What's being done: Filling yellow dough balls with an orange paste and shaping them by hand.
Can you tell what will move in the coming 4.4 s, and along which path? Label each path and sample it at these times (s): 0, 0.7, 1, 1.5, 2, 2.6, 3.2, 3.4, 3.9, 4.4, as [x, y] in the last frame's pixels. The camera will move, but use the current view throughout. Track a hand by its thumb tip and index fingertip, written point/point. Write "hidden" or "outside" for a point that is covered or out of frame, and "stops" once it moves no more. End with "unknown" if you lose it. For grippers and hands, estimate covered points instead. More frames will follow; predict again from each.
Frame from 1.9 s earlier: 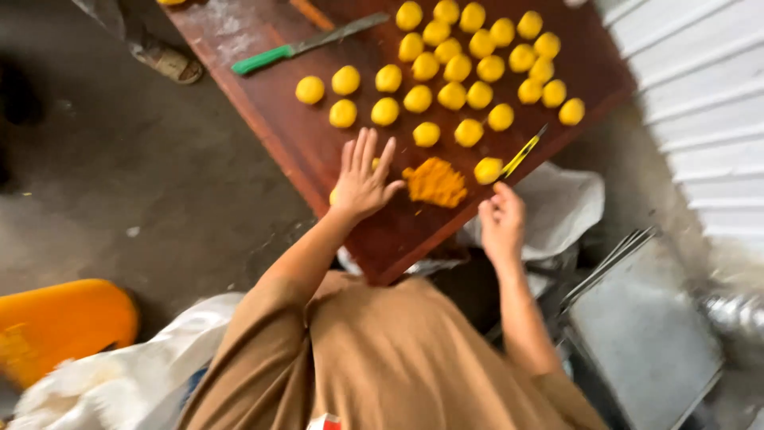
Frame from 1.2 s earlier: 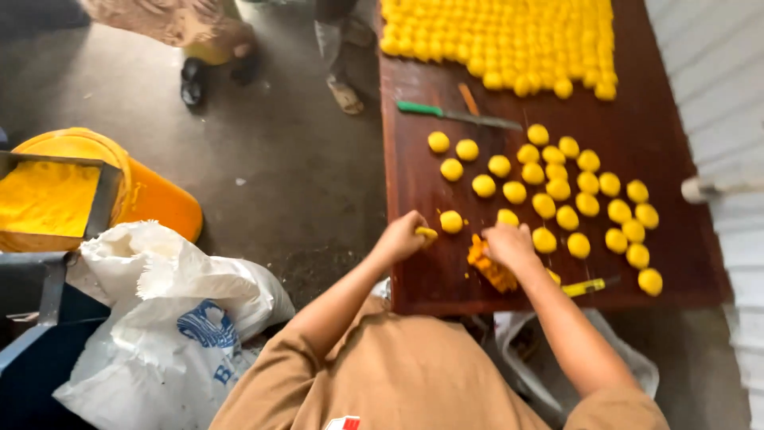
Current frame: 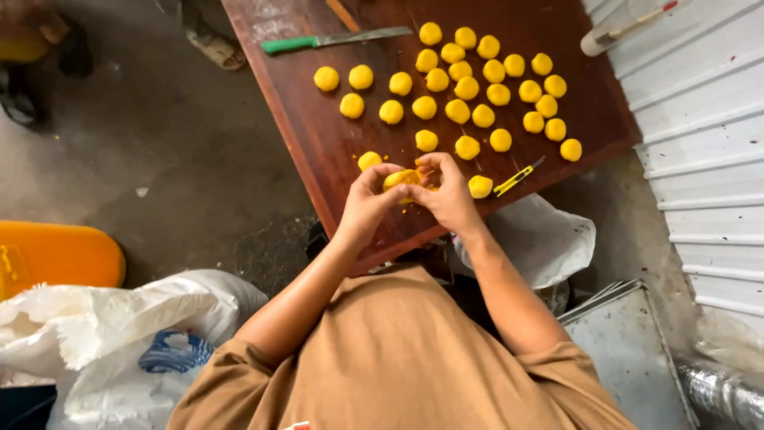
yellow dough ball: [401, 180] [357, 184] [357, 188] [373, 179] [394, 197] [395, 208] [374, 214] [371, 222] [367, 215] hidden
left hand: [404, 188]/[396, 166] [354, 177]/[343, 162] [352, 180]/[345, 165] [374, 179]/[364, 160] [400, 203]/[397, 179] [395, 224]/[390, 196] [370, 231]/[362, 187] [371, 230]/[367, 216] [373, 225]/[366, 209] [508, 165]/[522, 157]
right hand: [401, 189]/[421, 161] [431, 177]/[434, 166] [426, 179]/[433, 175] [368, 225]/[374, 172] [398, 204]/[405, 188] [402, 218]/[399, 200] [378, 227]/[379, 194] [374, 233]/[371, 215] [419, 229]/[418, 210] [502, 259]/[502, 247]

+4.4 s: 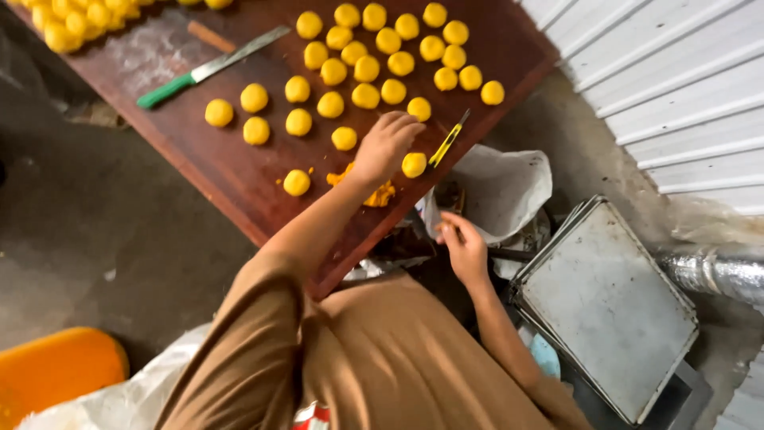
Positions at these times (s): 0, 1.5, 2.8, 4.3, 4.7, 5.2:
yellow dough ball: hidden hidden [289, 286] hidden [244, 169] [234, 178]
left hand: [415, 135]/[424, 124] [68, 24]/[57, 3] [289, 282]/[283, 261] [250, 132]/[230, 101] [248, 167]/[234, 145] [232, 176]/[222, 168]
right hand: [446, 228]/[443, 216] [396, 259]/[400, 246] [344, 247]/[325, 223] [380, 212]/[374, 200] [324, 166]/[308, 164] [337, 171]/[324, 167]

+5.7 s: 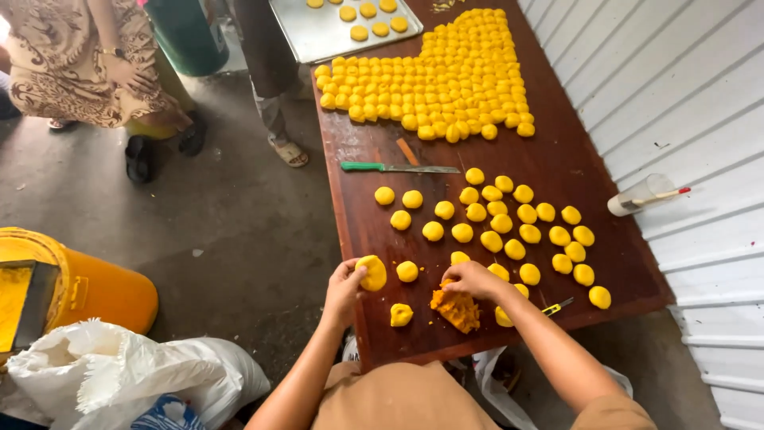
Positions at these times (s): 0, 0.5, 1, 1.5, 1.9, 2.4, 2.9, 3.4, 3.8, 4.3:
yellow dough ball: [371, 272] [416, 271] [438, 266] [436, 287] [423, 285] [407, 295] [399, 275] [406, 274] [399, 273] [461, 171]
left hand: [364, 266]/[361, 260] [405, 266]/[404, 257] [441, 278]/[436, 257] [433, 298]/[433, 278] [421, 298]/[420, 281] [400, 315]/[400, 291] [390, 277]/[396, 273] [406, 283]/[405, 274] [399, 283]/[391, 262] [457, 184]/[462, 159]
right hand: [448, 291]/[446, 284] [431, 276]/[443, 253] [443, 284]/[441, 271] [437, 296]/[434, 278] [433, 292]/[433, 279] [421, 300]/[415, 289] [404, 288]/[407, 259] [406, 283]/[409, 276] [430, 294]/[428, 277] [538, 325]/[536, 314]

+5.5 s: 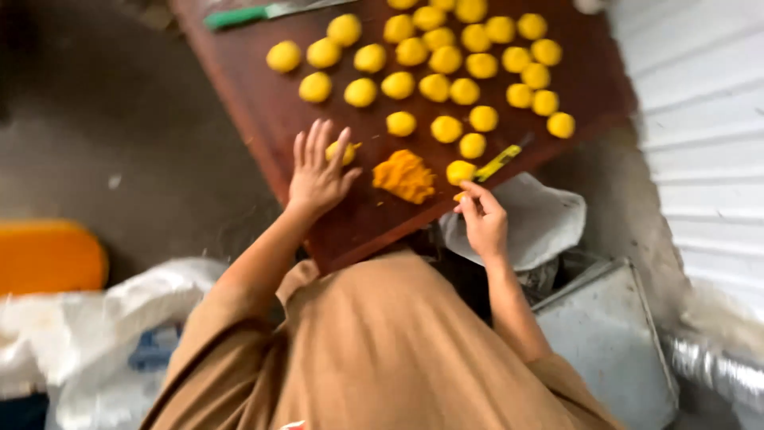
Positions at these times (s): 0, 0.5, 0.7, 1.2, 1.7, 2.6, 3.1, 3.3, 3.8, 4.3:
yellow dough ball: hidden [346, 199] [333, 188] [336, 192] [393, 174] [391, 181] [402, 185] [396, 186] [396, 196] [359, 197]
left hand: [361, 170]/[348, 133] [362, 158]/[354, 127] [336, 192]/[323, 158] [338, 189]/[329, 183] [385, 167]/[385, 155] [390, 178]/[383, 164] [404, 194]/[393, 152] [395, 184]/[394, 163] [398, 216]/[390, 184] [357, 218]/[344, 173]
right hand: [465, 199]/[462, 186] [452, 200]/[459, 184] [429, 190]/[443, 170] [437, 188]/[442, 181] [423, 205]/[394, 167] [438, 207]/[403, 188] [411, 196]/[416, 175] [405, 197]/[404, 180] [404, 210]/[409, 182] [368, 212]/[365, 182]

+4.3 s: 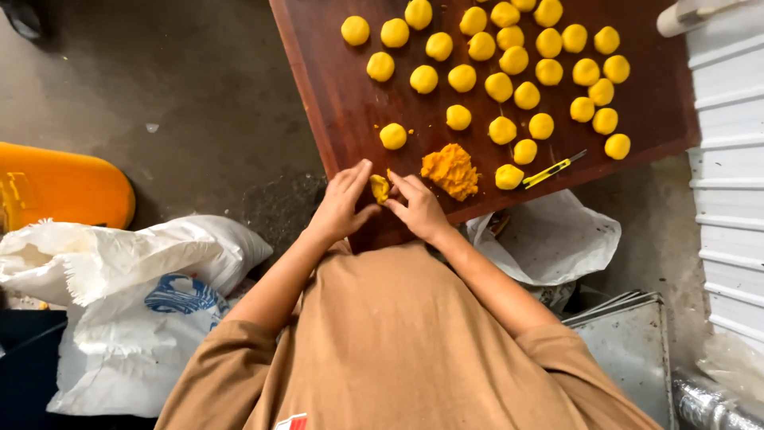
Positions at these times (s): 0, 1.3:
left hand: [376, 209]/[369, 162] [388, 95]/[402, 71]
right hand: [388, 204]/[389, 173] [500, 218]/[501, 203]

